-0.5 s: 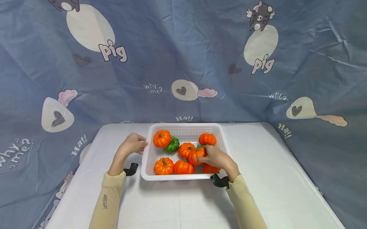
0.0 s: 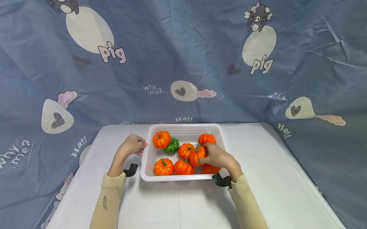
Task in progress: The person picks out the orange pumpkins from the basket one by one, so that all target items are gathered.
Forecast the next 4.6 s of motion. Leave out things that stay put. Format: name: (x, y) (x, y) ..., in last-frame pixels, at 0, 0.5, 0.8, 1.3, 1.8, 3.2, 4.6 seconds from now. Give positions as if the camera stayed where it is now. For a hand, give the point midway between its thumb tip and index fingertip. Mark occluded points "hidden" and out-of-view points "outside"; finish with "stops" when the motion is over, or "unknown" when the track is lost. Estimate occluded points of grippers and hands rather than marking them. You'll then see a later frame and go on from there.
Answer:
orange pumpkin: (198, 156) (207, 144) (221, 136) (240, 130) (247, 135) (240, 140) hidden
right hand: (197, 155) (207, 143) (221, 136) (240, 130) (247, 135) (241, 141) (221, 138)

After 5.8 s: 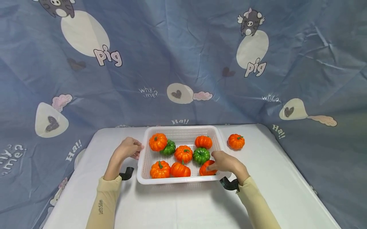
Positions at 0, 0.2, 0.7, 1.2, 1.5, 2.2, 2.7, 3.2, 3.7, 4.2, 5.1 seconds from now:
orange pumpkin: (208, 169) (208, 169) (207, 168) (207, 169) (207, 167) (205, 160) (206, 158) (204, 157) (205, 157) (205, 155) (223, 141)
right hand: (206, 167) (206, 170) (204, 172) (204, 173) (203, 171) (202, 159) (201, 154) (200, 154) (201, 155) (201, 154) (220, 140)

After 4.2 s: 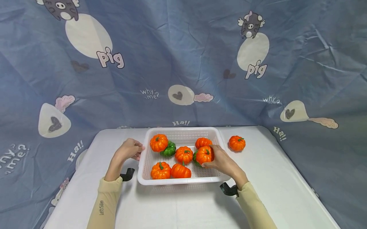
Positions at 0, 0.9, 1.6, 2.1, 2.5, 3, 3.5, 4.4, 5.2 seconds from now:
orange pumpkin: (205, 156) (224, 142) (254, 139) (257, 146) (254, 150) stops
right hand: (201, 155) (221, 141) (251, 137) (255, 145) (252, 148) (252, 149) (253, 143) (231, 138) (201, 153)

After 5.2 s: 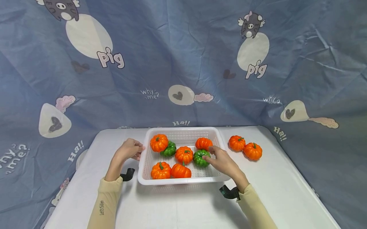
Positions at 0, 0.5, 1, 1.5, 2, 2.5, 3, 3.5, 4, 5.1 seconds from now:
orange pumpkin: (181, 171) (181, 171) (181, 171) (181, 170) (183, 169) (188, 164) (209, 151) (234, 143) (238, 148) (237, 151)
right hand: (201, 153) (189, 168) (182, 172) (180, 174) (181, 171) (187, 163) (209, 151) (234, 144) (236, 151) (236, 153)

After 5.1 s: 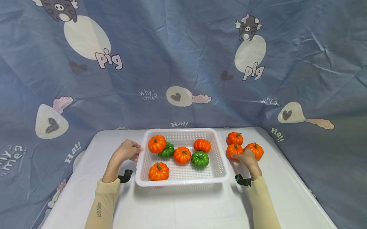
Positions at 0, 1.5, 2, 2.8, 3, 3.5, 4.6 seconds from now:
right hand: (234, 154) (227, 138) (206, 145) (193, 147) (189, 147) (182, 148) (177, 154)

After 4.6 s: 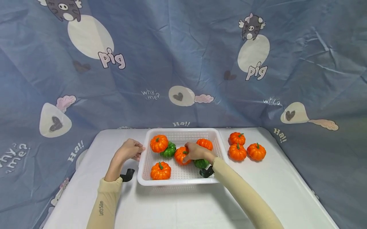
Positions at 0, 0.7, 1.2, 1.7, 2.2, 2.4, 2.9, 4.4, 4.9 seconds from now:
orange pumpkin: (183, 156) (183, 152) (191, 151) (213, 151) (234, 152) (239, 152) (253, 159) (249, 156) (249, 156)
right hand: (179, 154) (180, 150) (188, 148) (211, 149) (233, 149) (237, 151) (249, 160) (249, 155) (251, 153)

